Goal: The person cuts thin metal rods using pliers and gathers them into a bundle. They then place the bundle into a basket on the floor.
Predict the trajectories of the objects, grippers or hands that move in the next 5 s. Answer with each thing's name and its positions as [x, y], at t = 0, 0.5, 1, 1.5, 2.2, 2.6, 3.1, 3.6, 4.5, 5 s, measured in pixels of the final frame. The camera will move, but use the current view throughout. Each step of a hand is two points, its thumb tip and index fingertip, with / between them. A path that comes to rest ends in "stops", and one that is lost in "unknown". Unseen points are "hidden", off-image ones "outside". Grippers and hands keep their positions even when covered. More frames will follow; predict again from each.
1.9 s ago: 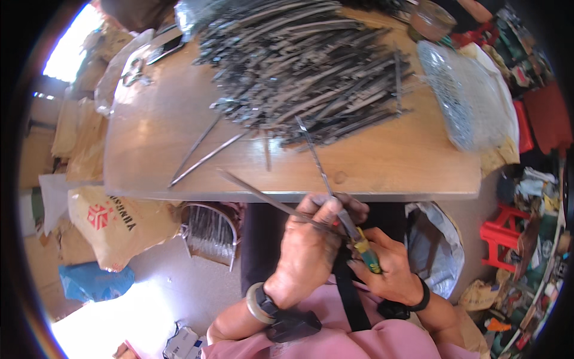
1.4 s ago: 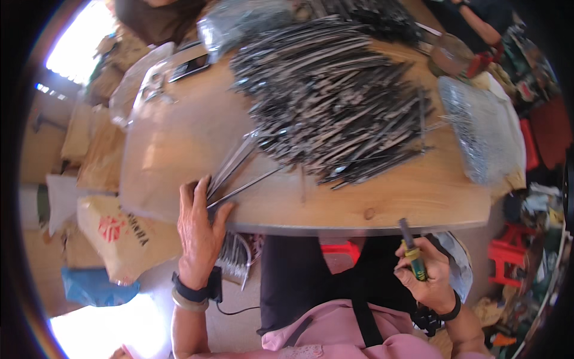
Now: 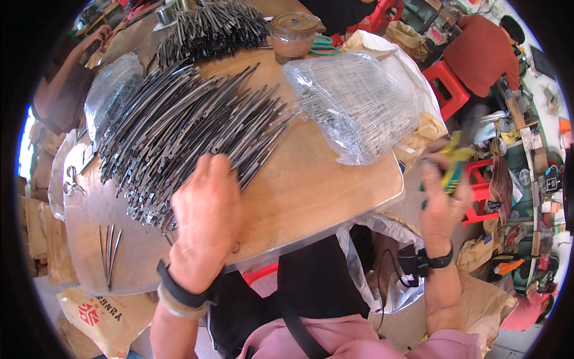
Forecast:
yellow-green pliers: [457, 154] [455, 168] [371, 223] [345, 240] [347, 228] [280, 277] [275, 279] [314, 271] [293, 113] [284, 68]
hinged metal rod pair: [239, 166] [212, 242] [222, 262] [252, 271] [249, 278] [242, 284] [231, 287] [255, 281] [129, 271] [138, 247]
thin silver wire: hidden hidden hidden [289, 284] [283, 283] [273, 303] [257, 317] hidden hidden hidden
left hand: [226, 176]/[222, 176] [183, 275]/[182, 278] [238, 316]/[247, 286] [266, 307]/[265, 299] [258, 311]/[257, 305] [264, 320]/[265, 318] [242, 307]/[251, 300] [254, 299]/[262, 298] [134, 285]/[130, 277] [215, 213]/[208, 199]
right hand: [424, 166]/[429, 157] [417, 166]/[422, 159] [386, 249]/[378, 243] [333, 264]/[327, 255] [329, 260]/[324, 254] [305, 287]/[296, 274] [309, 289]/[295, 278] [306, 286]/[312, 271] [297, 158]/[296, 141] [303, 92]/[302, 76]

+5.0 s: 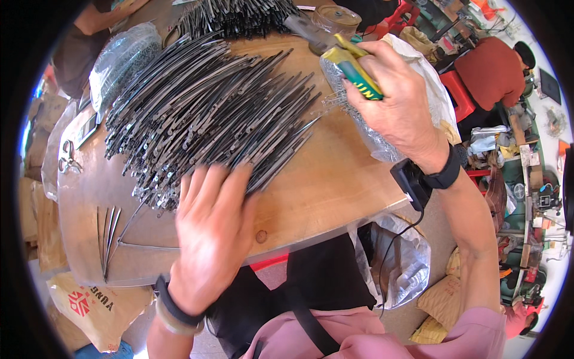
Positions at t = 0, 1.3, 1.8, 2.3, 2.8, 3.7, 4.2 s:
yellow-green pliers: [339, 56] [413, 216] [341, 258] [305, 276] [346, 272] [337, 261] [323, 249]
hinged metal rod pair: hidden [255, 259] [278, 258] [267, 260] [303, 288] [118, 274] [131, 241]
thin silver wire: hidden [342, 280] [317, 281] [287, 311] hidden hidden hidden
left hand: [244, 199]/[240, 182] [277, 308]/[273, 273] [297, 302]/[297, 299] [286, 304]/[296, 283] [293, 290]/[295, 286] [139, 281]/[132, 267] [125, 267]/[121, 260]
right hand: [354, 83]/[356, 68] [402, 250]/[395, 236] [358, 268]/[357, 253] [345, 283]/[335, 272] [343, 290]/[346, 272] [318, 289]/[328, 271] [308, 276]/[316, 263]

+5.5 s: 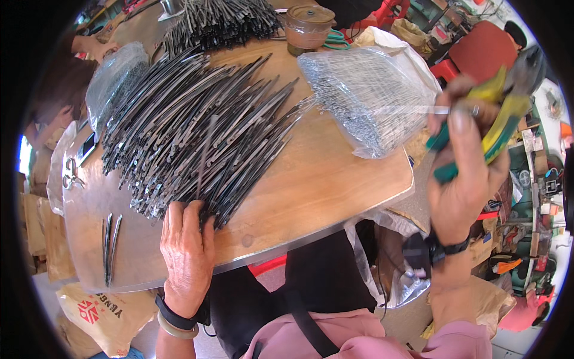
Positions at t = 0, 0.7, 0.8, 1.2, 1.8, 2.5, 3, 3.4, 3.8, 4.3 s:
yellow-green pliers: [491, 108] [417, 190] [419, 192] [411, 218] [348, 241] [314, 263] [315, 287] [319, 286] [276, 283] [279, 131]
hinged metal rod pair: [204, 171] [182, 223] [236, 253] [270, 264] [291, 256] [284, 262] [280, 271] [297, 295] [255, 282] [142, 248]
thin silver wire: [413, 109] [334, 247] [334, 259] [329, 273] [312, 278] [303, 288] hidden hidden hidden hidden
left hand: [203, 220]/[201, 212] [188, 281]/[190, 250] [254, 292]/[261, 271] [287, 296]/[285, 287] [292, 295]/[293, 292] [285, 306]/[293, 292] [282, 291]/[291, 291] [277, 295]/[279, 288] [241, 286]/[244, 283] [169, 284]/[152, 264]
right hand: [437, 120]/[445, 105] [412, 221]/[408, 209] [408, 229]/[405, 213] [374, 258]/[378, 242] [336, 270]/[333, 262] [336, 271]/[332, 263] [319, 294]/[323, 276] [328, 310]/[316, 289] [300, 303]/[295, 283] [310, 139]/[307, 129]

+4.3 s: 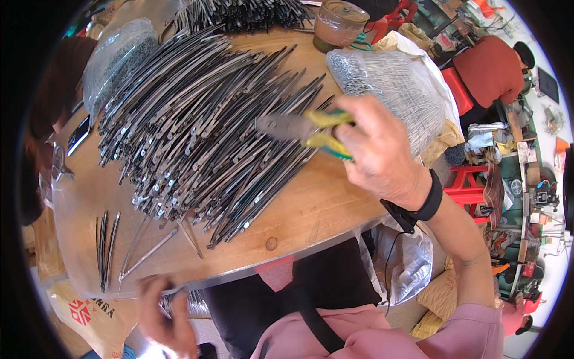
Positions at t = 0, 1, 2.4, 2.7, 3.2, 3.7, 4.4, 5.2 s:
yellow-green pliers: [311, 128] [418, 212] [318, 276] [319, 281] [357, 273] [327, 291] [301, 285] [313, 110]
hinged metal rod pair: hidden [195, 263] [307, 268] [297, 304] [306, 285] [312, 289] [232, 268] [163, 270]
thin silver wire: hidden hidden [317, 297] [301, 318] hidden hidden hidden hidden
left hand: [177, 291]/[158, 270] [228, 314]/[213, 271] [307, 314]/[306, 308] [294, 315]/[300, 300] [303, 297]/[307, 297] [297, 295]/[295, 295] [246, 262]/[258, 254] [193, 290]/[180, 270]
right hand: [342, 140]/[342, 130] [432, 233]/[422, 233] [348, 278]/[341, 272] [349, 285]/[342, 277] [350, 291]/[358, 275] [343, 307]/[338, 289] [299, 309]/[293, 290] [343, 128]/[343, 119]

